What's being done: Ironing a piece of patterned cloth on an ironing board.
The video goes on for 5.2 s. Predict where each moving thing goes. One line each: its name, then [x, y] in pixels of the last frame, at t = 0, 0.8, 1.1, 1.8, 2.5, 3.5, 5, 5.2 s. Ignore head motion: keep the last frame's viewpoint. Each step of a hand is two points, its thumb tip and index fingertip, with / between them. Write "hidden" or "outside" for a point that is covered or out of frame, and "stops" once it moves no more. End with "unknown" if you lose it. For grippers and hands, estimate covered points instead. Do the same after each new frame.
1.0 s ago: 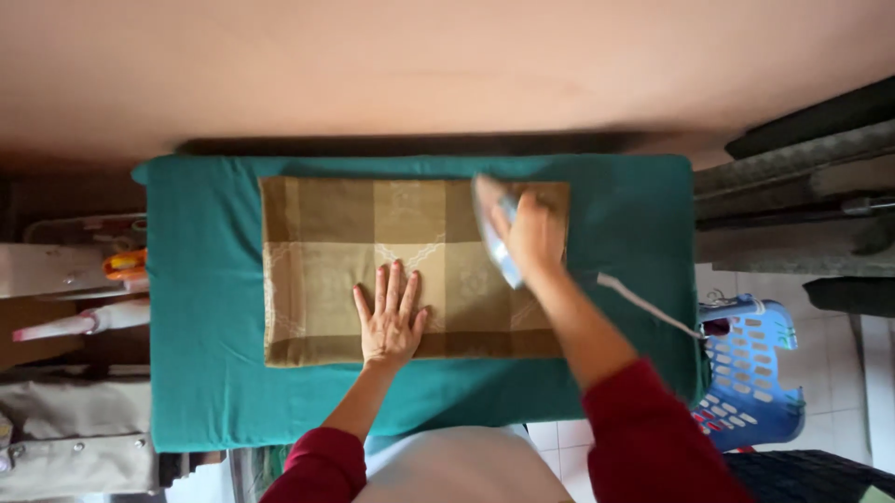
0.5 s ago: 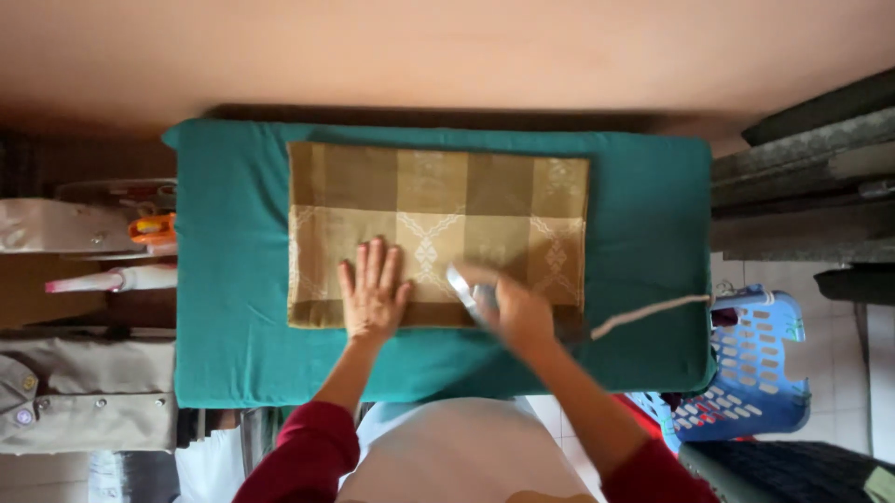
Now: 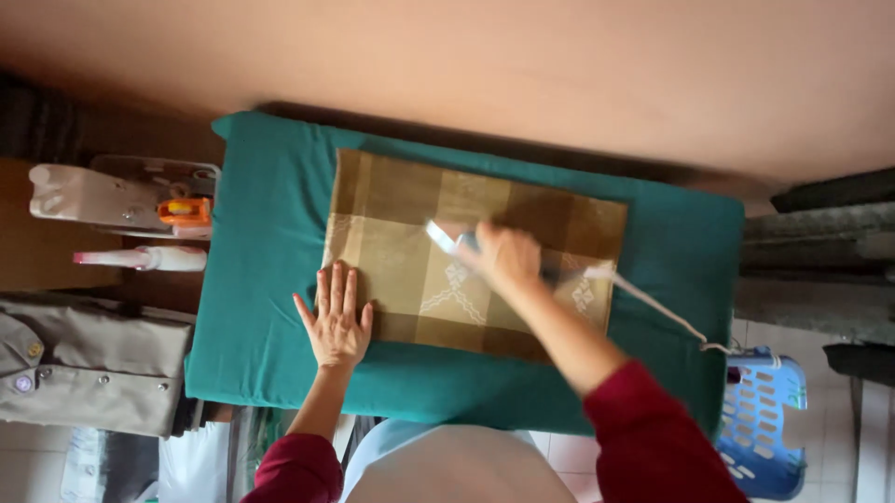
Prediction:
clothes iron with white cord: [485, 253] [421, 286] [409, 194] [349, 209] [382, 305] [360, 318] [449, 358] [477, 334]
left hand: [368, 303]/[348, 267] [334, 317]/[325, 285] [335, 319]/[325, 285] [332, 325]/[323, 304] [324, 321]/[315, 309] [259, 343]/[216, 336] [385, 272]/[368, 240] [396, 263]/[376, 223]
right hand: [452, 248]/[488, 246] [399, 307]/[420, 281] [382, 200]/[413, 183] [321, 193]/[354, 186] [359, 300]/[391, 286] [335, 346]/[353, 313] [426, 379]/[442, 350] [454, 332]/[478, 317]

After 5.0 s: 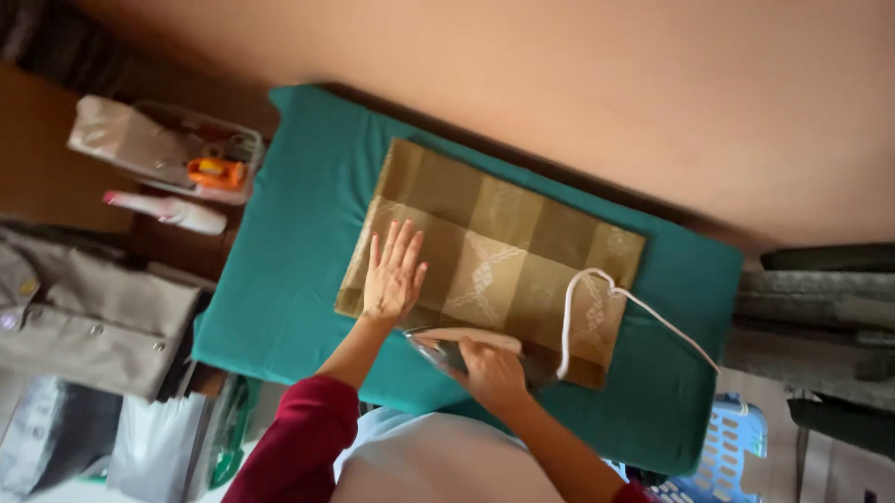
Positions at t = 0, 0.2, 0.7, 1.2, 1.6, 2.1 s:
clothes iron with white cord: [468, 355] [500, 336] [537, 206] [530, 342] [562, 380] [586, 264]
left hand: [420, 263]/[412, 229] [431, 256]/[420, 215] [428, 254]/[415, 213] [426, 256]/[414, 214] [479, 307]/[474, 263] [500, 318]/[499, 277]
right hand: [443, 371]/[462, 346] [479, 330]/[502, 320] [517, 194]/[549, 186] [510, 363]/[522, 342] [551, 365]/[572, 380] [572, 242]/[601, 251]

